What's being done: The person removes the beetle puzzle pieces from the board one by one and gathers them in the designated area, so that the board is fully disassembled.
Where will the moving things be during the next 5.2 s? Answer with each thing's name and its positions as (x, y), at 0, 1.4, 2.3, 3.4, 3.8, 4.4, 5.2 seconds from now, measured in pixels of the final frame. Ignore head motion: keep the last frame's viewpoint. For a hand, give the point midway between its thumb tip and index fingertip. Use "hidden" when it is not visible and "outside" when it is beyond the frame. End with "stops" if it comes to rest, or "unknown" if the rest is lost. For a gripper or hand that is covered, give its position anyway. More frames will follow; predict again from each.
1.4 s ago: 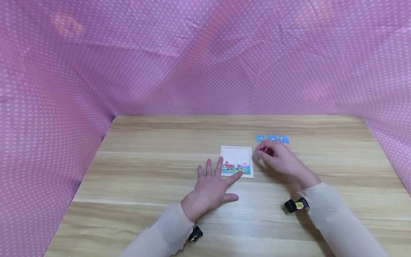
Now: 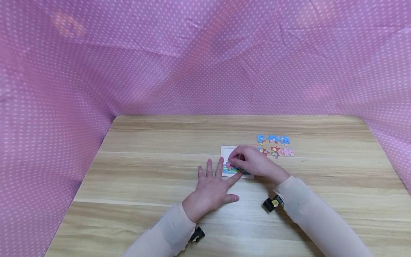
puzzle piece with red flower: (227, 168) (227, 169) (229, 163) (250, 160) (258, 163) (263, 166) (263, 166)
right hand: (227, 162) (224, 163) (227, 157) (246, 154) (255, 156) (260, 160) (260, 160)

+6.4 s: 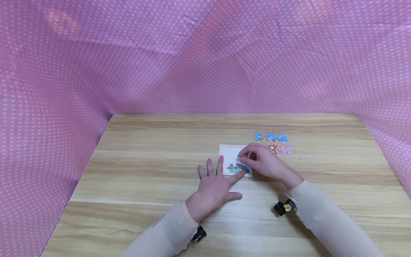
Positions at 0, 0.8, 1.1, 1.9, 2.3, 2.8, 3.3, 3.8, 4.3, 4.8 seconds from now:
green and purple puzzle piece: (234, 168) (233, 167) (233, 167) (233, 167) (233, 166) (234, 164) (242, 161) (255, 160) (263, 161) (272, 164)
right hand: (237, 159) (228, 162) (228, 163) (228, 163) (228, 162) (229, 159) (237, 156) (251, 154) (259, 155) (267, 159)

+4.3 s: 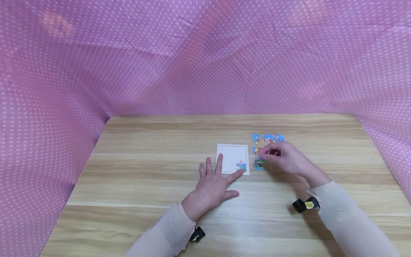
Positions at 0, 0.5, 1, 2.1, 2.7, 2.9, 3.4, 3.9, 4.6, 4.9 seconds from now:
green and purple puzzle piece: (261, 161) (269, 164) (273, 165) (272, 165) hidden hidden hidden hidden hidden hidden
right hand: (257, 156) (265, 160) (267, 161) (266, 160) (252, 161) (248, 161) (239, 161) stops

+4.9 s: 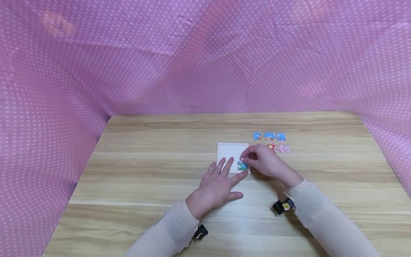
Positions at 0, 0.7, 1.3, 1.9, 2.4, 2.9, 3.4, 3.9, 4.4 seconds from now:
blue and green corner puzzle piece: (242, 165) (243, 163) (252, 160) (261, 159) (275, 160) (285, 162) (288, 162) (287, 161) hidden
right hand: (239, 160) (241, 158) (250, 155) (259, 154) (273, 154) (282, 156) stops

